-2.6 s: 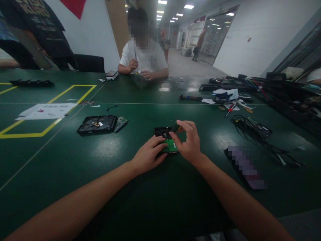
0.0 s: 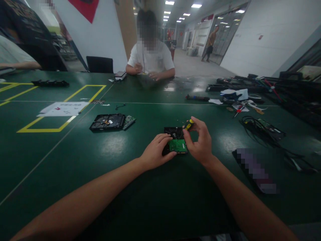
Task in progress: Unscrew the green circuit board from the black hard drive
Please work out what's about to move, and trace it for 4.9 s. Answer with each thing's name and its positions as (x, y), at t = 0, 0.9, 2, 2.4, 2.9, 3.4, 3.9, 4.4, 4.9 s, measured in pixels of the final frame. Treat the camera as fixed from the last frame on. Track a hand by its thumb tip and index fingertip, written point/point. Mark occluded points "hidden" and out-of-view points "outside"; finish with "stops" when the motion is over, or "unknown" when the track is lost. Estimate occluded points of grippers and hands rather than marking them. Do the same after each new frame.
black hard drive with green circuit board: (175, 141) (175, 141) (175, 140) (176, 141) (175, 141) (175, 140) (176, 140) (176, 142) (171, 148)
yellow and black screwdriver: (188, 125) (187, 127) (186, 127) (186, 128) (186, 128) (185, 129) (187, 126) (186, 127) (182, 132)
left hand: (175, 153)/(175, 139) (169, 143)/(163, 150) (174, 156)/(177, 148) (174, 156)/(177, 149) (174, 156)/(177, 148) (173, 157)/(177, 148) (167, 137)/(169, 126) (169, 138)/(170, 129) (163, 156)/(161, 142)
right hand: (186, 131)/(191, 117) (185, 131)/(190, 120) (184, 133)/(188, 119) (183, 133)/(188, 120) (183, 133)/(189, 120) (183, 133)/(188, 120) (185, 132)/(189, 119) (185, 133)/(186, 120) (182, 138)/(182, 123)

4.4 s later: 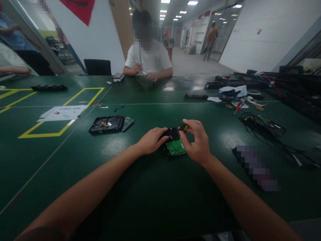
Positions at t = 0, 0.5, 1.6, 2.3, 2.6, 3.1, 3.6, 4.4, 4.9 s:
black hard drive with green circuit board: (175, 142) (170, 149) (168, 142) stops
yellow and black screwdriver: (183, 127) (179, 132) (174, 126) (173, 124) (171, 122) stops
left hand: (168, 138)/(169, 130) (162, 156)/(160, 142) (178, 119)/(183, 117) (177, 116)/(182, 113) (178, 118)/(175, 114) (181, 120)/(172, 116) (176, 112)/(178, 113) (178, 116)/(180, 113) (175, 113)/(180, 111)
right hand: (183, 133)/(183, 120) (180, 138)/(179, 123) (179, 135)/(179, 130) (177, 140)/(176, 133) stops

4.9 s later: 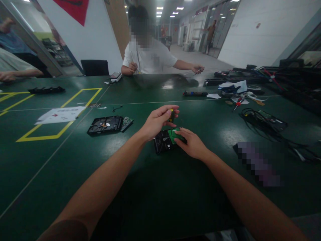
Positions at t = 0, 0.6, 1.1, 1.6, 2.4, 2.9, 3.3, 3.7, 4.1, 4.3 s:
left hand: (173, 111)/(179, 108) (176, 113)/(179, 112) (174, 110)/(179, 110) (179, 115)/(172, 112) (179, 118)/(170, 115) (176, 111)/(180, 113) (179, 115)/(175, 116) (179, 116)/(171, 116) (180, 118)/(178, 117) (180, 119)/(175, 116)

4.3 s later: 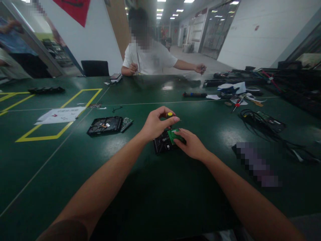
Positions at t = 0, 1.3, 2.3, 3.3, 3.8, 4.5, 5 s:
left hand: (179, 119)/(174, 117) (179, 120)/(173, 116) (171, 110)/(175, 108) (175, 113)/(172, 113) (175, 112)/(178, 112) (179, 119)/(169, 115) (174, 111)/(178, 113)

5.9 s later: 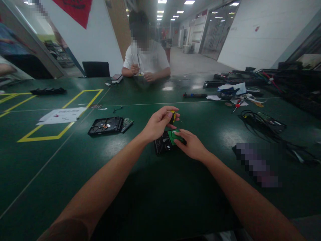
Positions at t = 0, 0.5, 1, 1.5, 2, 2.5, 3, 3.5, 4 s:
left hand: (174, 113)/(178, 111) (175, 114)/(177, 113) (176, 116)/(176, 112) (173, 110)/(175, 112) (178, 117)/(173, 114) (174, 113)/(178, 113) (179, 120)/(174, 115) (177, 115)/(174, 115) (177, 117)/(175, 114)

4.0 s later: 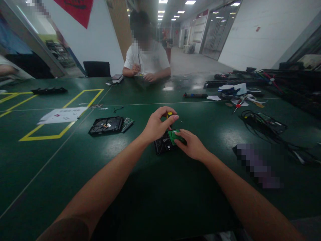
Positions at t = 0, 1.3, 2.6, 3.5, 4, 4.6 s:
left hand: (178, 117)/(176, 114) (175, 113)/(179, 110) (177, 114)/(176, 112) (177, 116)/(173, 115) (173, 112)/(179, 113) (178, 117)/(175, 112)

